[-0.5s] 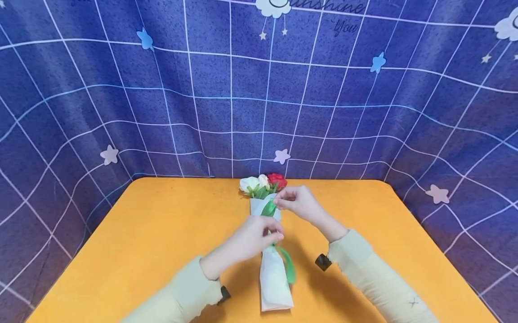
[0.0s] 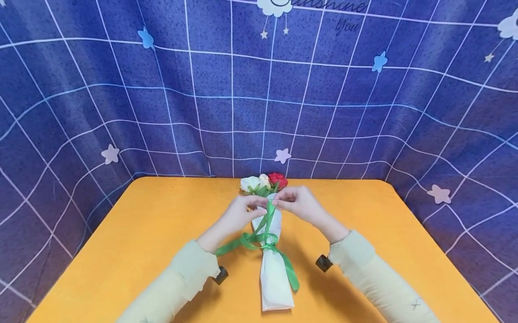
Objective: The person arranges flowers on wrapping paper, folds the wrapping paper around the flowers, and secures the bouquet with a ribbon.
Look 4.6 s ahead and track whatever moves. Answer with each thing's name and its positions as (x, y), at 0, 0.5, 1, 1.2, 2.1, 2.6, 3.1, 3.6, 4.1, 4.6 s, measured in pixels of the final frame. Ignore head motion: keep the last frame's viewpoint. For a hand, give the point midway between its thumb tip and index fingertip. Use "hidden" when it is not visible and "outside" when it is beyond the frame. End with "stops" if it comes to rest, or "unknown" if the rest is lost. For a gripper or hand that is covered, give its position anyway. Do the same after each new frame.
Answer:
right hand: (268, 203) (271, 222) (287, 253) (293, 254) (337, 258) unknown

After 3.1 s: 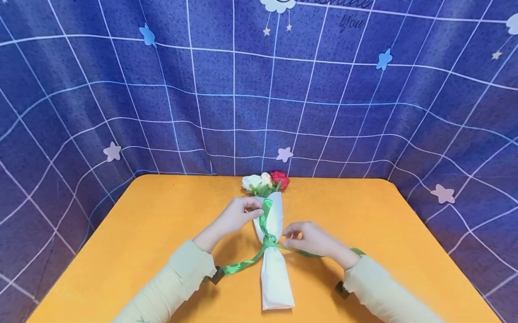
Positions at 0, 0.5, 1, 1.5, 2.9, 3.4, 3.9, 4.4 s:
left hand: (258, 212) (258, 211) (257, 212) (258, 212) (244, 226) (244, 226) (240, 229) (234, 234)
right hand: (279, 240) (265, 245) (264, 244) (265, 245) (292, 234) (284, 237) (291, 238) (304, 242)

